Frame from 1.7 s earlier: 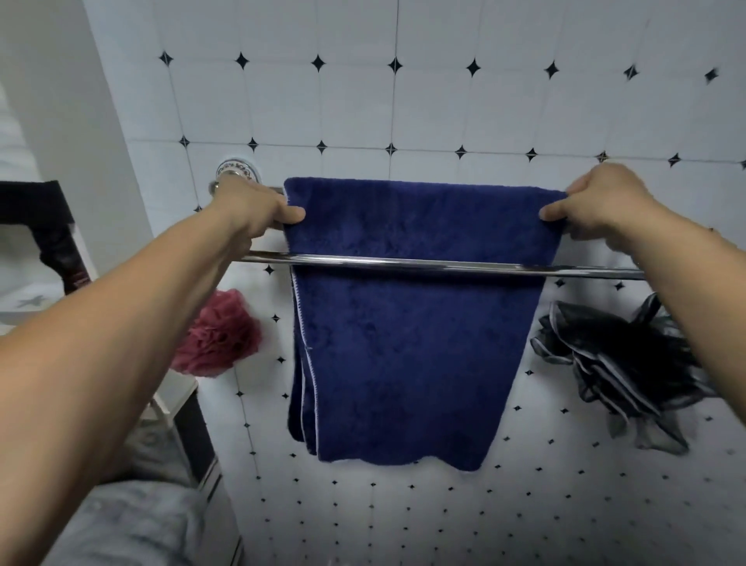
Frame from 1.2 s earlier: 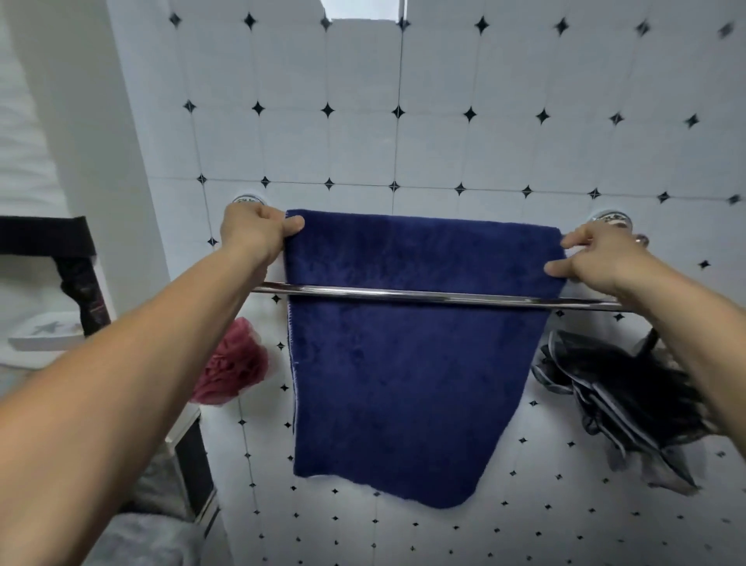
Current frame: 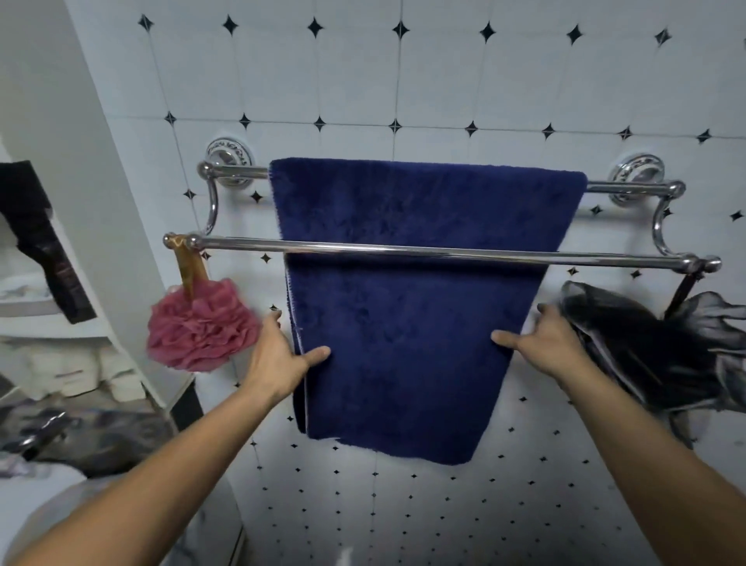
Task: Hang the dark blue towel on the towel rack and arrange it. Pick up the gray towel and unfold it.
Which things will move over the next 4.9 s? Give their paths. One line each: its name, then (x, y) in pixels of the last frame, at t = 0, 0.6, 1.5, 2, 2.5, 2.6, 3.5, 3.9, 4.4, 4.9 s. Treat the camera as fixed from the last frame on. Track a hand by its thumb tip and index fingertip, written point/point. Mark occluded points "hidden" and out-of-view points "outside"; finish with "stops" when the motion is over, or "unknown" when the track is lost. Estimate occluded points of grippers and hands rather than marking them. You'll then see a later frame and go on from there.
dark blue towel: (410, 303) (412, 301) outside stops
gray towel: (64, 513) (64, 513) outside outside outside outside hidden hidden hidden hidden
left hand: (331, 352)/(285, 319) (327, 385)/(327, 371) outside outside (27, 530)/(49, 521) (35, 537)/(82, 490) (529, 482)/(469, 513) (555, 470)/(550, 443) (466, 293)/(487, 350) (227, 160)/(206, 248)
right hand: (484, 335)/(523, 311) (480, 388)/(488, 371) (216, 552)/(242, 527) outside outside/(57, 553) (83, 535)/(101, 527) outside (580, 523)/(558, 522) outside outside

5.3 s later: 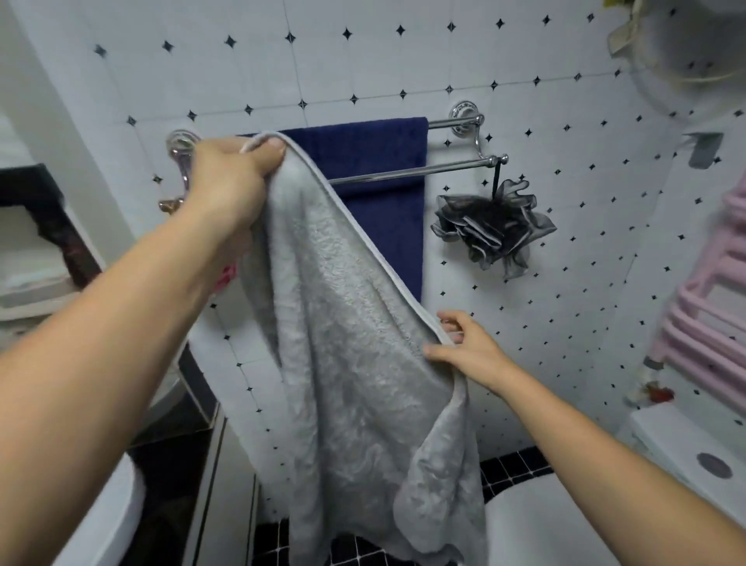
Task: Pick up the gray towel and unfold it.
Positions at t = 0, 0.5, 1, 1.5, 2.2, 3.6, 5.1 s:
gray towel: (367, 379) (351, 383) (330, 427) (352, 366) (361, 424) (336, 463) (319, 431)
left hand: (284, 141)/(284, 161) (350, 340)/(345, 331) (318, 307)/(321, 303) (281, 436)/(270, 410) (311, 343)/(323, 349) (302, 353)/(321, 362) (222, 326)/(239, 332)
right hand: (423, 353)/(434, 317) (325, 220)/(318, 221) (321, 344)/(324, 340) (371, 224)/(373, 225) (380, 308)/(379, 328) (334, 385)/(338, 381) (462, 362)/(464, 365)

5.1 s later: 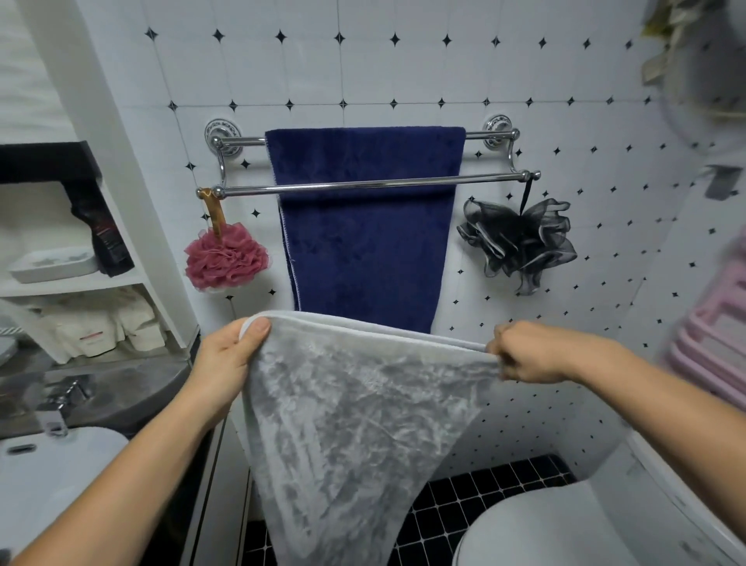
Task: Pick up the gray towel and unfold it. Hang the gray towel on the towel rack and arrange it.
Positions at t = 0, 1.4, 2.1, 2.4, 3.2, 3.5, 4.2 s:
gray towel: (356, 432) (366, 371) (382, 404) (372, 390) (358, 400) (375, 435) (372, 398)
left hand: (264, 319)/(281, 326) (230, 223)/(237, 238) (329, 345)/(329, 364) (272, 296)/(277, 307) (273, 285)/(267, 307) (260, 347)/(238, 366) (268, 317)/(270, 333)
right hand: (496, 374)/(500, 377) (466, 284)/(458, 282) (462, 252)/(455, 253) (466, 266)/(462, 268) (464, 273)/(454, 276) (462, 309)/(471, 311) (465, 295)/(467, 291)

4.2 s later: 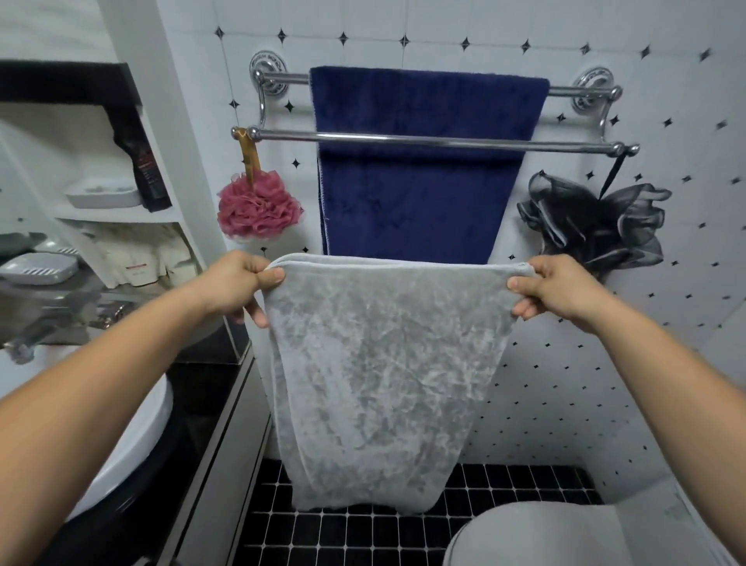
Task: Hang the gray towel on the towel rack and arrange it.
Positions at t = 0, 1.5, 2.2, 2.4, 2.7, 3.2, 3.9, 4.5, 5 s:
gray towel: (382, 379) (413, 213) (409, 216) (412, 223) (414, 241) (417, 245) (415, 222) (414, 229) (402, 226)
left hand: (284, 275)/(285, 293) (339, 114)/(327, 118) (340, 122)/(334, 143) (340, 134)/(333, 148) (343, 247)/(340, 257) (342, 258)/(340, 261) (336, 137)/(340, 137) (328, 223)/(332, 225) (260, 119)/(321, 151)
right hand: (510, 285)/(513, 280) (511, 124)/(526, 134) (519, 129)/(506, 160) (517, 158)/(507, 184) (495, 249)/(490, 285) (482, 291)/(482, 303) (521, 152)/(523, 164) (527, 229)/(525, 224) (460, 132)/(461, 117)

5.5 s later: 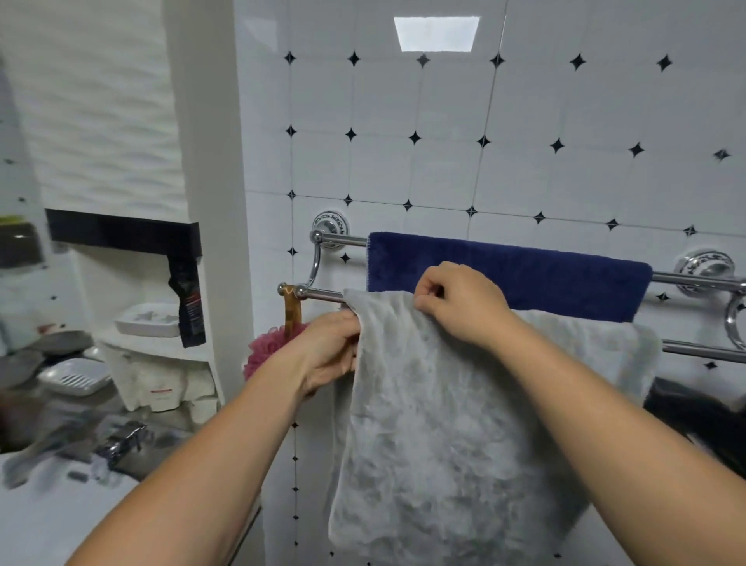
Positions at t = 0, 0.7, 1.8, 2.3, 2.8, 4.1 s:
gray towel: (466, 426) (467, 415) (465, 427) (470, 435) (483, 445) (483, 435)
left hand: (384, 322)/(388, 319) (374, 296)/(384, 298) (363, 299)/(357, 299) (362, 314)/(357, 316) (352, 310)/(349, 323) (362, 339)/(351, 349)
right hand: (421, 296)/(419, 301) (446, 292)/(445, 298) (655, 350)/(659, 345) (628, 353)/(630, 365) (628, 371)/(659, 388) (630, 414)/(606, 392)

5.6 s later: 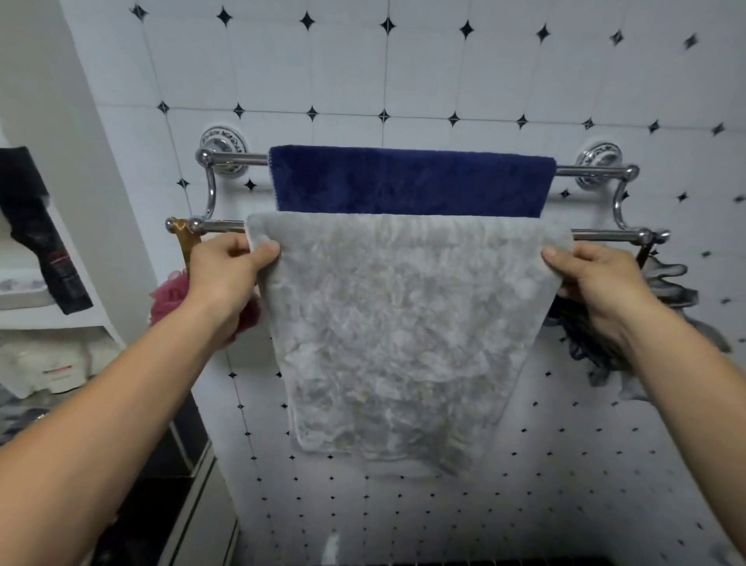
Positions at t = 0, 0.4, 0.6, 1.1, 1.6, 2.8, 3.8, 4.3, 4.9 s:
gray towel: (399, 338) (403, 342) (401, 341) (406, 331) (406, 338) (417, 333) (390, 333) stops
left hand: (277, 242)/(271, 251) (276, 224)/(291, 234) (245, 218)/(273, 236) (256, 230)/(262, 231) (262, 231)/(262, 234) (302, 329)/(302, 323) (271, 234)/(252, 233) (278, 270)/(266, 267) (266, 273)/(255, 274)
right hand: (543, 250)/(542, 258) (539, 240)/(563, 246) (543, 243)/(552, 225) (565, 226)/(559, 234) (557, 232)/(555, 230) (529, 321)/(526, 313) (524, 261)/(512, 271) (533, 254)/(529, 270) (536, 275)/(532, 295)

